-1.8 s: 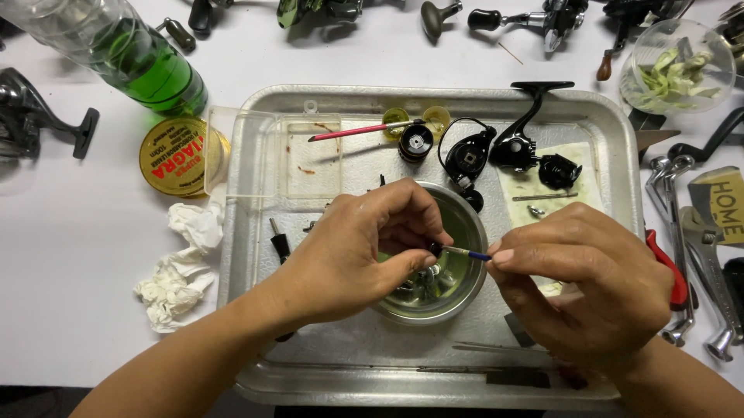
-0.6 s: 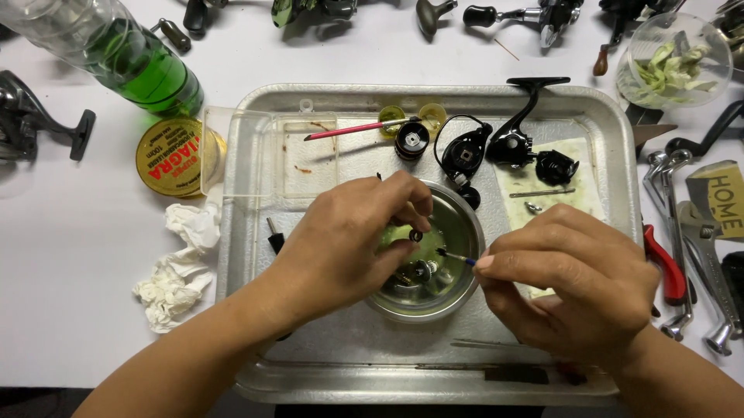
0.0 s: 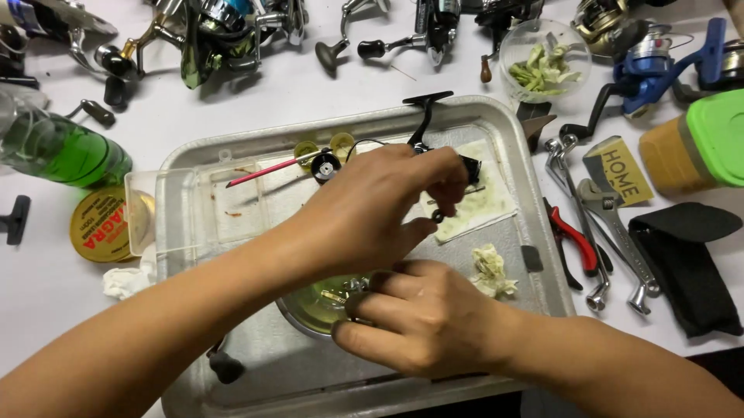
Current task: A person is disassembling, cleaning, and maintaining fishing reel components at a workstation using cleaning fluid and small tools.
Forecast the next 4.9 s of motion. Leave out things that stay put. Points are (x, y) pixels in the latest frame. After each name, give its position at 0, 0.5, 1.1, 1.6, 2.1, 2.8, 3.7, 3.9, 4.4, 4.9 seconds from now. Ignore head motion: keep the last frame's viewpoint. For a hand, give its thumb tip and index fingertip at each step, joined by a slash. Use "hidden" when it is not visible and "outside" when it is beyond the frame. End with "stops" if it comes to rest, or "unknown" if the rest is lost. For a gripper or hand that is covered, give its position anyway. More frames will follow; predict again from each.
small blue-handled brush: hidden hidden (367, 261) (365, 259) (363, 266) (354, 266) (352, 272) (355, 267) (363, 264) (362, 261)
small dark ball bearing: (437, 216) (487, 199) (469, 201) stops
left hand: (423, 219)/(454, 199) (480, 188)/(505, 179) (311, 251)/(332, 255) (335, 283)/(339, 295) (337, 261)/(332, 273) (355, 282)/(348, 252) (355, 285)/(341, 256) (351, 278)/(345, 257) (350, 278)/(351, 254) (353, 276)/(349, 269)
right hand: (351, 319)/(346, 325) (352, 309)/(366, 324) (371, 264)/(372, 258) (371, 254)/(371, 254) (365, 268)/(369, 265) (361, 271)/(368, 265) (365, 277)/(367, 274) (370, 273)/(372, 270) (378, 261)/(378, 261) (375, 263)/(381, 262)

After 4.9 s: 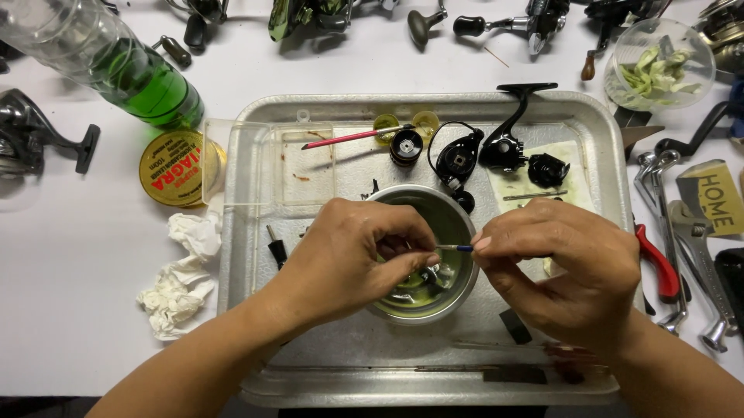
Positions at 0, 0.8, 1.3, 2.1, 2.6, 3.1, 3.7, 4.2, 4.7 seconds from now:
small blue-handled brush: (460, 247) (452, 253) (447, 260) (453, 254) (451, 259) (451, 257) (451, 255) (451, 255) (446, 237)
left hand: (436, 261)/(435, 253) (408, 261)/(438, 239) (417, 267)/(431, 236) (417, 269)/(427, 219) (418, 272)/(424, 210) (423, 269)/(422, 212) (419, 264)/(425, 214) (421, 266)/(422, 216) (428, 272)/(421, 213)
right hand: (474, 251)/(484, 251) (468, 257)/(477, 257) (458, 268)/(462, 268) (470, 260)/(478, 260) (463, 268)/(468, 266) (461, 265)/(468, 266) (467, 265)/(469, 266) (469, 263)/(471, 266) (458, 242)/(457, 241)

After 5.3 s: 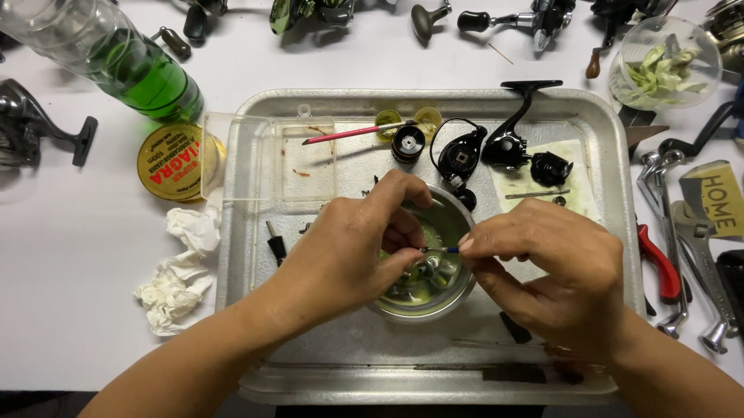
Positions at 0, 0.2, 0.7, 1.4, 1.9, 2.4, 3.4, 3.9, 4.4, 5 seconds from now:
small blue-handled brush: (450, 250) (457, 242) (441, 262) hidden hidden (454, 245) (449, 244) (450, 233) (453, 249) (453, 240)
small metal ring bearing: (422, 248) (417, 244) (427, 233) (490, 203) (523, 187) stops
small brass pinion shaft: hidden hidden (403, 276) (403, 276) (403, 276) (404, 268) (407, 250) (410, 248) (409, 248) (419, 247)
left hand: (420, 265)/(424, 208) (416, 254)/(424, 207) (420, 229)/(423, 217) (521, 176)/(541, 185) (461, 141)/(491, 145) (374, 261)/(377, 281) (399, 247)/(388, 240) (406, 259)/(409, 227) (387, 245)/(410, 224) (405, 249)/(419, 235)
right hand: (460, 258)/(466, 252) (475, 246)/(479, 246) (454, 315)/(445, 301) (453, 329)/(453, 332) (478, 289)/(476, 284) (459, 251)/(464, 249) (462, 248)/(462, 240) (470, 234)/(465, 233) (478, 253)/(481, 245) (474, 243)/(472, 242)

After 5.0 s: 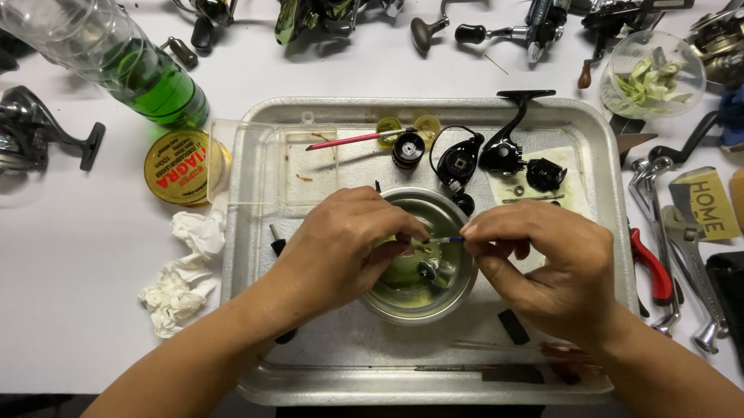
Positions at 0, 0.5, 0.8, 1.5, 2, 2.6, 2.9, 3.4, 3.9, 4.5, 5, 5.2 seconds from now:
left hand: (406, 249)/(420, 236) (407, 248)/(412, 248) (405, 249)/(411, 248) (401, 243)/(411, 243) (397, 252)/(408, 247) (397, 250)/(406, 243) (396, 251)/(405, 246) (414, 253)/(421, 247) (416, 250)/(414, 242) (418, 248)/(411, 236) (407, 250)/(415, 239) (419, 257)/(418, 240)
right hand: (473, 242)/(471, 241) (458, 254)/(461, 248) (459, 253)/(460, 247) (470, 255)/(464, 247) (473, 245)/(471, 241) (458, 248)/(452, 243) (458, 262)/(466, 257) (458, 240)/(453, 241) (470, 254)/(472, 246) (465, 261)/(472, 256) (466, 246)/(468, 246) (462, 237)/(459, 236)

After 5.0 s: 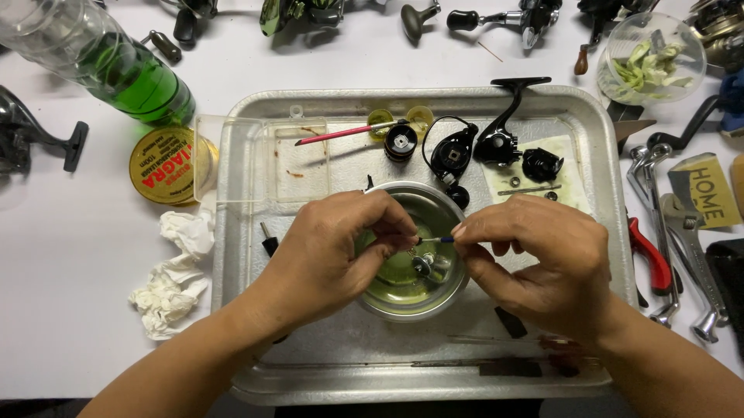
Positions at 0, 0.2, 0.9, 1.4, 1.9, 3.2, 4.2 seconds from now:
small blue-handled brush: (444, 239) (441, 227) (450, 231) (451, 236) (440, 258) hidden (468, 228)
small brass pinion shaft: (414, 246) (414, 246) (417, 247) (409, 235) (400, 221) (559, 189) hidden
left hand: (399, 246)/(406, 235) (412, 253)/(410, 235) (414, 247)/(417, 238) (410, 229)/(401, 228) (415, 223)/(399, 215) (548, 197)/(563, 189) (414, 280)/(398, 268)
right hand: (459, 241)/(461, 241) (455, 232)/(451, 230) (463, 242)/(468, 244) (455, 252)/(464, 249) (450, 290)/(447, 278) (453, 297)/(462, 322) (477, 225)/(478, 230)

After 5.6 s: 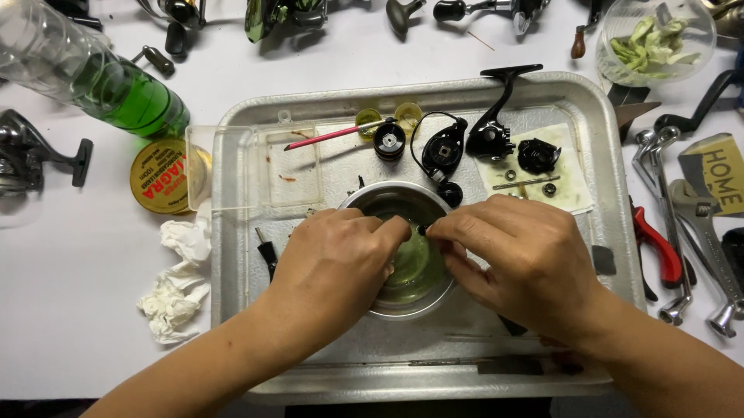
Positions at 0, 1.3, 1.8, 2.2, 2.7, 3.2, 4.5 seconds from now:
small blue-handled brush: (425, 231) (424, 229) (420, 229) (420, 251) (413, 249) (417, 231) (447, 214)
silver metal reel gear: (388, 269) (384, 273) (381, 270) (387, 257) (395, 249) (398, 242) hidden
left hand: (377, 247)/(380, 253) (367, 256)/(367, 268) (359, 255)/(356, 275) (360, 247)/(359, 267) (381, 235)/(373, 250) (392, 240)/(371, 249) (398, 258)/(410, 243)
right hand: (443, 235)/(436, 235) (440, 234)/(434, 233) (433, 234)/(429, 233) (435, 257)/(429, 250) (428, 258)/(422, 252) (435, 237)/(425, 232) (456, 228)/(475, 186)

